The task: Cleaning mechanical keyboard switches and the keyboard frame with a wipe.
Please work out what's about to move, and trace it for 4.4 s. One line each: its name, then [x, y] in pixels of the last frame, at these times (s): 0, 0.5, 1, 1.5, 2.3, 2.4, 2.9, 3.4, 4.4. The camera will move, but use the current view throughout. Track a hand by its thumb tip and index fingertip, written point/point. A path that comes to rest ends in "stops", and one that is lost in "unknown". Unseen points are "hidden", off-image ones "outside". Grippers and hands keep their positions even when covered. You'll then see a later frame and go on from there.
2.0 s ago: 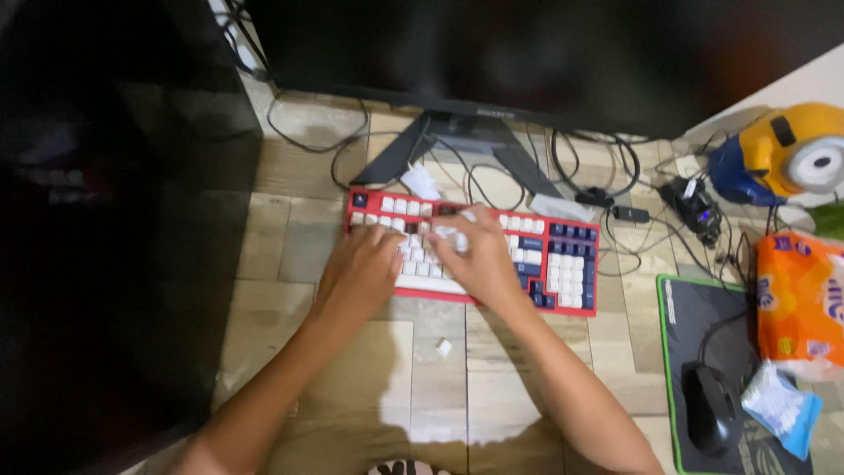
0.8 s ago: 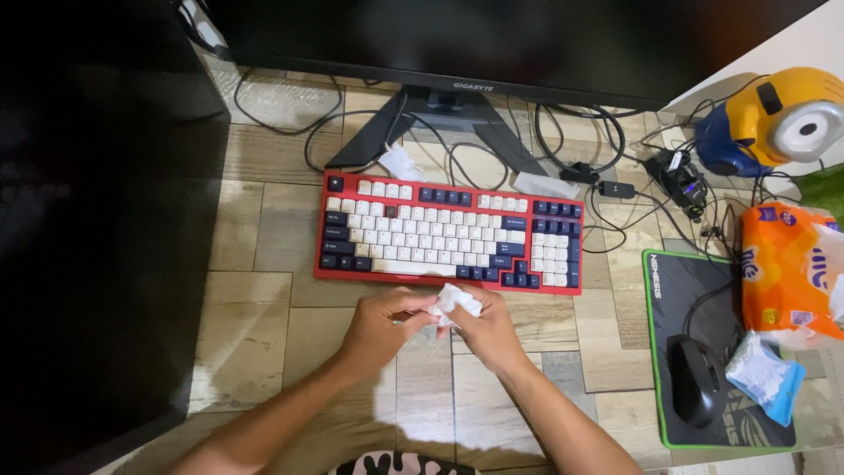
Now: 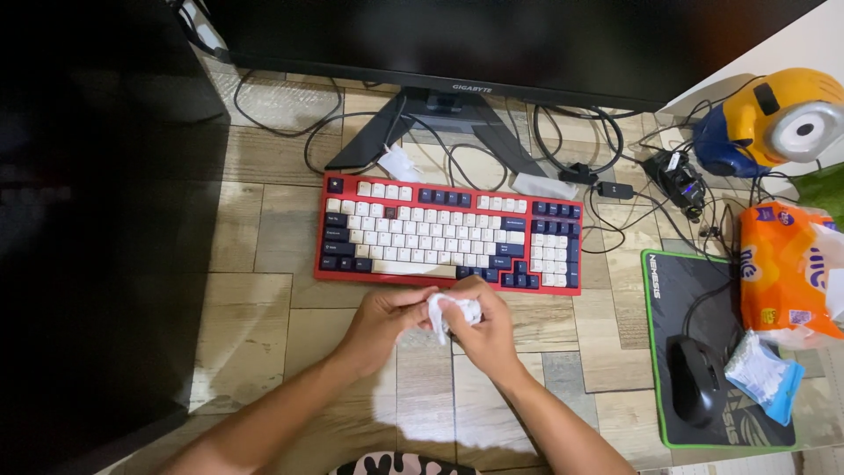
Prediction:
crumpled white tissue: [452, 313] [451, 315] [448, 312] [454, 303] [525, 319] [525, 318] [466, 299] [458, 302] [453, 296]
left hand: [428, 309]/[438, 290] [429, 309]/[437, 292] [427, 306]/[437, 291] [431, 307]/[439, 289] [423, 303]/[436, 279] [421, 300]/[432, 282] [423, 298]/[435, 281] [433, 317]/[440, 294] [418, 307]/[423, 261]
right hand: [443, 306]/[448, 300] [441, 306]/[447, 309] [442, 297]/[442, 302] [456, 284]/[455, 293] [533, 262]/[507, 297] [531, 261]/[505, 295] [465, 293]/[468, 283] [451, 296]/[449, 292] [454, 292]/[456, 262]

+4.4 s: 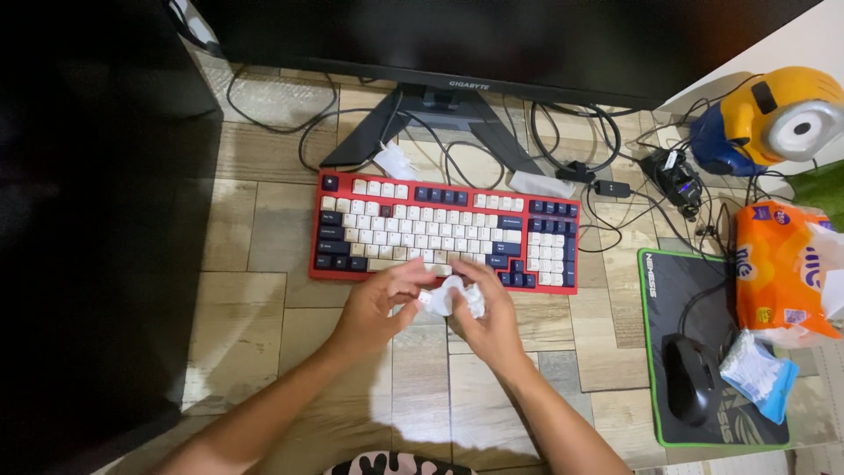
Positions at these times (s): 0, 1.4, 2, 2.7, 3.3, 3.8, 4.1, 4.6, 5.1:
crumpled white tissue: [451, 297] [411, 213] [351, 154] [352, 144] stops
folded grayish wet wipe: [542, 185] [542, 185] [542, 185] [554, 187] [567, 150] [477, 183] [477, 201] [476, 212] [464, 213]
left hand: [416, 308]/[422, 261] [380, 217]/[382, 209] [340, 182]/[324, 146] [504, 208]/[507, 172] [547, 180]/[538, 139] [464, 194]/[479, 200] [453, 196]/[464, 202] [462, 211]/[463, 183] [446, 205]/[451, 206]
right hand: [452, 293]/[455, 263] [395, 214]/[388, 203] [338, 175]/[351, 118] [568, 186]/[570, 168] [583, 171]/[585, 171] [497, 262]/[514, 204] [477, 257]/[492, 182] [500, 229]/[479, 181] [501, 248]/[527, 187]

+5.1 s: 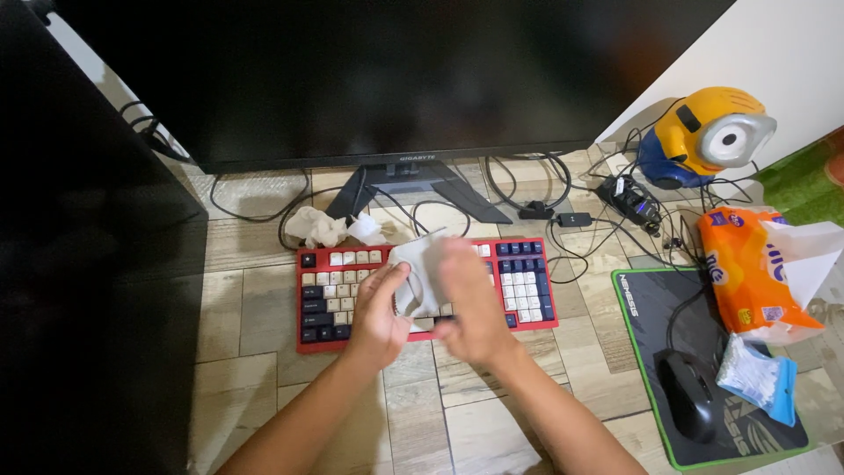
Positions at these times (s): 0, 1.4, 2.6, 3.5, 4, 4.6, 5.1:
folded grayish wet wipe: [419, 274] [394, 261] [433, 276] [372, 299] [379, 298] [350, 323] [410, 265]
left hand: [401, 270]/[407, 270] [351, 244]/[383, 218] [421, 297]/[413, 288] [331, 251]/[338, 249] [324, 251]/[331, 253] stops
right hand: [445, 306]/[459, 246] [400, 360]/[389, 300] [449, 271]/[442, 255] [410, 312]/[385, 293] [408, 314]/[393, 290] [383, 345]/[364, 315] [434, 274]/[429, 250]

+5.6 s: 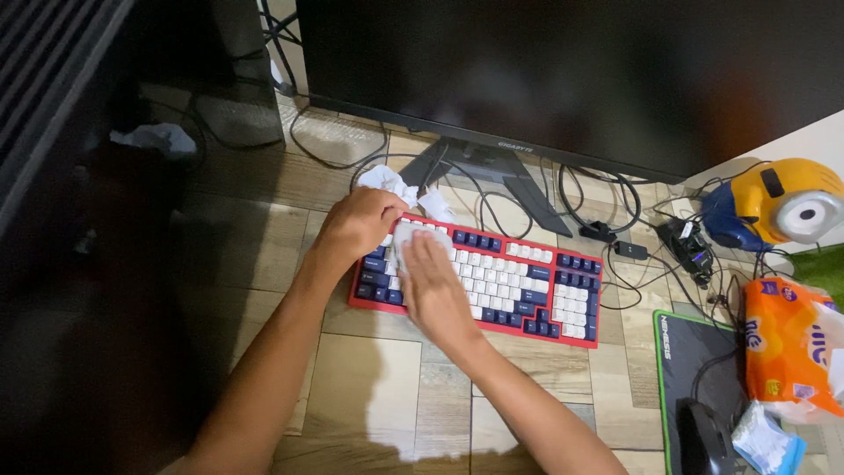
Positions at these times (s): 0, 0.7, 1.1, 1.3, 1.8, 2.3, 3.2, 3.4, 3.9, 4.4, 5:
folded grayish wet wipe: [419, 243] [400, 233] [427, 278] [469, 257] [499, 264] [529, 263] [501, 243] [501, 230] [561, 247] [505, 283] [526, 287]
left hand: [399, 209]/[403, 212] [371, 204]/[385, 190] [378, 206]/[387, 199] [387, 213]/[393, 206] [397, 217]/[405, 213] [398, 218]/[407, 211] [396, 219]/[403, 215] [398, 219]/[406, 217] [395, 218]/[405, 219] [396, 219]/[402, 217] [438, 251]/[436, 218]
right hand: [403, 280]/[404, 249] [398, 263]/[392, 232] [436, 307]/[424, 280] [470, 291]/[465, 261] [491, 296]/[495, 266] [521, 289]/[526, 263] [487, 268]/[495, 241] [477, 246]/[486, 224] [565, 271]/[571, 241] [505, 302]/[499, 277] [530, 326]/[520, 294]

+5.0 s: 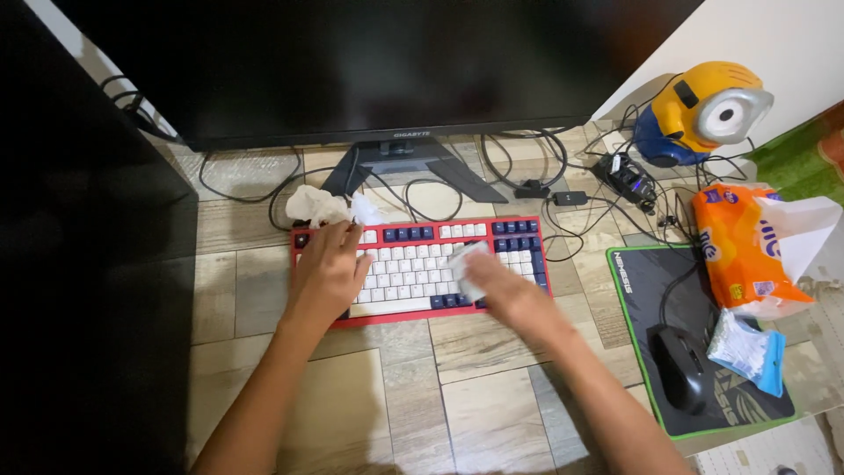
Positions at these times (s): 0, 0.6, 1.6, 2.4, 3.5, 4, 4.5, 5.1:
folded grayish wet wipe: [468, 268] [512, 258] [419, 312] [302, 317] [299, 269] [301, 282] [285, 260] [298, 272]
left hand: [372, 258]/[360, 226] [388, 292]/[369, 241] [349, 280]/[358, 252] [270, 265]/[278, 245] [337, 281]/[340, 272] [355, 308]/[337, 271] [313, 265]/[303, 244] [314, 267]/[302, 259]
right hand: [483, 303]/[462, 276] [515, 288]/[503, 258] [443, 345]/[417, 317] [330, 347]/[298, 333] [514, 270]/[496, 268] [496, 272]/[485, 271] stops

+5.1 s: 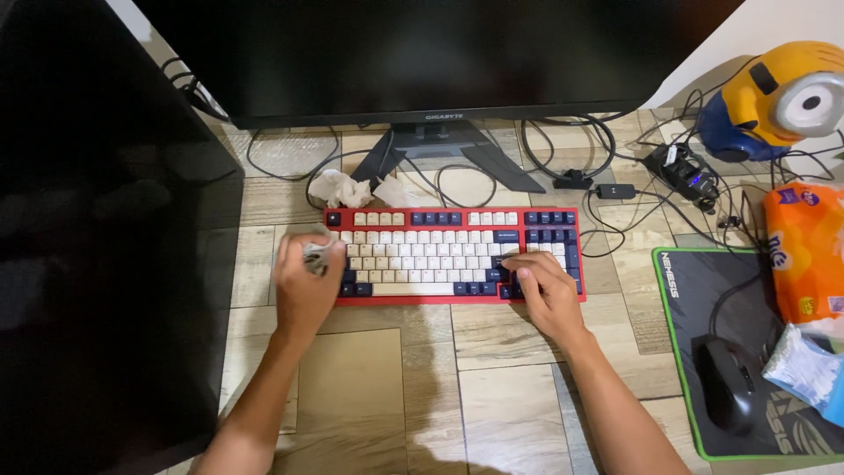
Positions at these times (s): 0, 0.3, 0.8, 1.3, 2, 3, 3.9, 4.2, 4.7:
folded grayish wet wipe: [320, 251] [327, 225] [337, 231] [326, 232] [377, 252] [418, 230] [479, 279] [446, 242] [441, 266]
left hand: [336, 247]/[325, 239] [323, 249]/[332, 241] [333, 264]/[357, 231] [324, 271]/[347, 240] [395, 289]/[399, 256] [429, 251]/[434, 228] [481, 298]/[495, 287] [453, 266]/[460, 244] [428, 258]/[423, 226]

